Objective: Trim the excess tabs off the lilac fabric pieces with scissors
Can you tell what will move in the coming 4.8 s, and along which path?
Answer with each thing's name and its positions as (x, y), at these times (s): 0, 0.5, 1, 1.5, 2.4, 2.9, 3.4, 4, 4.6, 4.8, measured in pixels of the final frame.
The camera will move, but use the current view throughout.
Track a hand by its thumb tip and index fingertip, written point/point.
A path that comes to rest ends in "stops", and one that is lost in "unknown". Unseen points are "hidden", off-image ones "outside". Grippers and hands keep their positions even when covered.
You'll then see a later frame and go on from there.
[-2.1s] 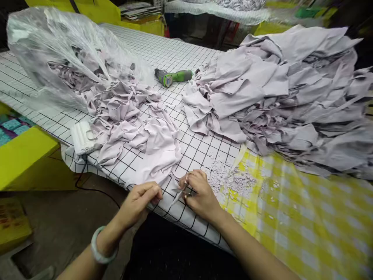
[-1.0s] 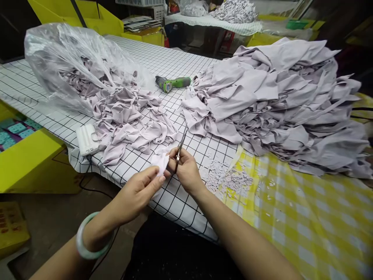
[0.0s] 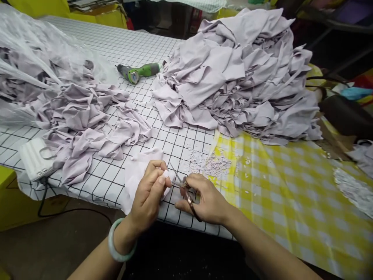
metal scissors: (184, 187) (190, 191) (190, 192) (199, 195) (200, 173) (251, 4) (144, 130) (155, 174) (150, 154) (158, 153)
lilac fabric piece: (139, 171) (148, 168) (149, 167) (155, 168) (160, 176) (210, 37) hidden hidden hidden hidden
lilac fabric piece: (134, 124) (134, 124) (134, 124) (134, 124) (134, 124) (134, 124) (130, 129) (145, 169) (143, 165) (141, 165)
left hand: (161, 175)/(169, 188) (174, 179)/(178, 194) (179, 181)/(181, 196) (189, 183)/(191, 197) (153, 195)/(149, 175) (190, 81)/(200, 49) (113, 132)/(115, 134) (112, 133)/(117, 123) (120, 148)/(118, 149) (108, 155)/(102, 156)
right hand: (172, 205)/(187, 198) (177, 205)/(197, 202) (178, 207)/(197, 203) (185, 205)/(206, 208) (194, 178)/(198, 177) (241, 26)/(249, 22) (146, 138)/(146, 133) (153, 179)/(155, 174) (140, 165)/(146, 158) (142, 164)/(149, 157)

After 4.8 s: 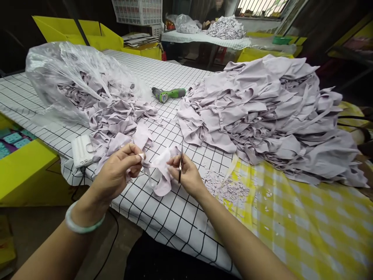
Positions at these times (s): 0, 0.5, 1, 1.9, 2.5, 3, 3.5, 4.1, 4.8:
metal scissors: (181, 163) (184, 154) (189, 143) (205, 200) (206, 205) (214, 209) (247, 205) (187, 190) (169, 164)
lilac fabric piece: (163, 171) (169, 166) (176, 171) (156, 180) (156, 180) (157, 181) (161, 182) (163, 187) (165, 186)
left hand: (148, 156)/(142, 156) (146, 168)/(149, 157) (158, 177)/(163, 184) (189, 187)/(194, 202) (194, 194)/(199, 207) (202, 194)/(209, 208) (225, 201)/(226, 212) (150, 179)/(146, 182) (157, 183)/(157, 181)
right hand: (165, 170)/(172, 165) (174, 163)/(179, 156) (175, 154)/(180, 155) (191, 216)/(211, 216) (194, 218)/(215, 222) (201, 216)/(223, 225) (233, 206)/(247, 221) (174, 198)/(182, 190) (154, 173)/(162, 171)

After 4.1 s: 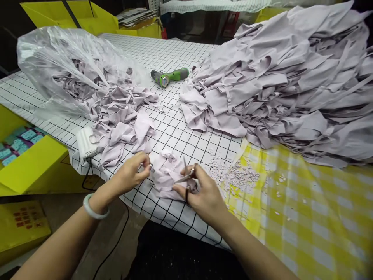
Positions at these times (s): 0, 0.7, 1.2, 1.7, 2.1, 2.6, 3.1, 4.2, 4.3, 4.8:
metal scissors: (189, 177) (167, 150) (176, 162) (167, 149) (194, 166) (200, 181) (202, 182) (254, 186) (228, 181) (299, 32)
lilac fabric piece: (167, 175) (159, 173) (161, 178) (154, 166) (171, 179) (188, 174) (174, 156) (179, 180) (172, 180) (248, 34)
left hand: (151, 167)/(147, 170) (155, 170)/(156, 169) (150, 167)/(153, 179) (159, 173)/(165, 181) (166, 155)/(171, 170) (187, 168)/(191, 183) (192, 171)/(197, 184) (177, 173)/(172, 178) (167, 185)/(163, 170) (242, 52)/(239, 30)
right hand: (174, 185)/(184, 177) (151, 161)/(161, 159) (160, 174)/(169, 170) (150, 165)/(155, 158) (176, 174)/(185, 173) (186, 194)/(207, 193) (189, 195)/(208, 193) (235, 184)/(246, 183) (216, 184)/(223, 179) (273, 49)/(281, 48)

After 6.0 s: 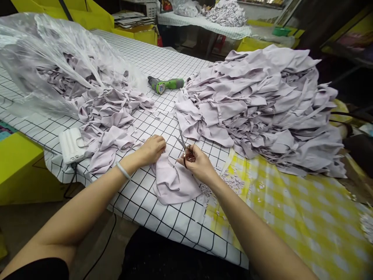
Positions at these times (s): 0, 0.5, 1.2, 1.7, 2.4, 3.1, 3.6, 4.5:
metal scissors: (186, 152) (159, 154) (177, 148) (171, 144) (170, 172) (195, 192) (199, 192) (245, 199)
lilac fabric piece: (174, 181) (145, 173) (152, 174) (146, 164) (148, 177) (148, 173) (152, 172) (169, 174)
left hand: (163, 148)/(164, 149) (138, 158)/(135, 157) (154, 166)/(160, 174) (157, 181)/(172, 192) (162, 170)/(172, 180) (182, 181)/(185, 194) (187, 182)/(192, 194) (216, 186)/(220, 196)
right hand: (178, 160)/(185, 155) (158, 166)/(161, 159) (165, 165)/(166, 157) (157, 156)/(163, 149) (153, 184)/(161, 179) (181, 206)/(200, 206) (186, 203)/(205, 207) (229, 195)/(234, 205)

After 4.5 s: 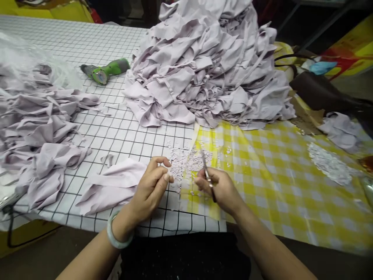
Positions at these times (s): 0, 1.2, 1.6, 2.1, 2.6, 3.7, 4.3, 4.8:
metal scissors: (207, 177) (106, 156) (107, 154) (104, 153) (92, 148) (150, 193) (153, 193) (184, 191)
lilac fabric piece: (112, 187) (89, 200) (98, 187) (102, 184) (111, 197) (97, 191) (99, 191) (124, 186)
left hand: (171, 178)/(177, 187) (6, 137)/(15, 143) (69, 198)/(72, 182) (99, 181)/(104, 179) (66, 204)/(84, 209) (124, 190)/(131, 201) (132, 190)/(141, 200) (170, 182)/(173, 194)
right hand: (190, 180)/(202, 185) (78, 175)/(97, 155) (98, 172)/(104, 163) (107, 171)/(107, 164) (72, 178)/(88, 169) (135, 216)/(165, 204) (136, 213)/(166, 204) (171, 201)/(195, 204)

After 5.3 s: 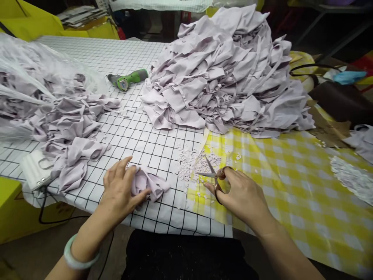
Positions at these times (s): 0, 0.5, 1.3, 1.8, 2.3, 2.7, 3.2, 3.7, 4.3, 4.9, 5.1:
metal scissors: (216, 177) (186, 53) (151, 138) (146, 175) (110, 135) (115, 147) (161, 169) (170, 178) (174, 189) (175, 187) (177, 187)
lilac fabric piece: (147, 184) (164, 46) hidden hidden hidden hidden hidden hidden hidden hidden hidden
lilac fabric piece: hidden hidden (98, 119) (102, 152) (108, 169) (118, 178) (103, 180) (109, 180) (119, 177) (123, 176) (124, 175)
left hand: (146, 184)/(142, 174) (175, 54)/(165, 24) (144, 158)/(151, 157) (116, 167)/(125, 164) (99, 195)/(104, 202) (107, 176)/(121, 183) (132, 165)/(145, 174) (141, 172)/(152, 180) (155, 180)/(160, 193) (162, 180)/(170, 190) (164, 179)/(170, 189)
right hand: (204, 181)/(216, 179) (182, 59)/(185, 47) (136, 142)/(147, 144) (129, 187)/(139, 183) (101, 156)/(108, 145) (102, 178)/(117, 173) (143, 186)/(152, 175) (155, 192)/(169, 187) (163, 207)/(186, 200) (164, 202)/(187, 198) (166, 201)/(188, 198)

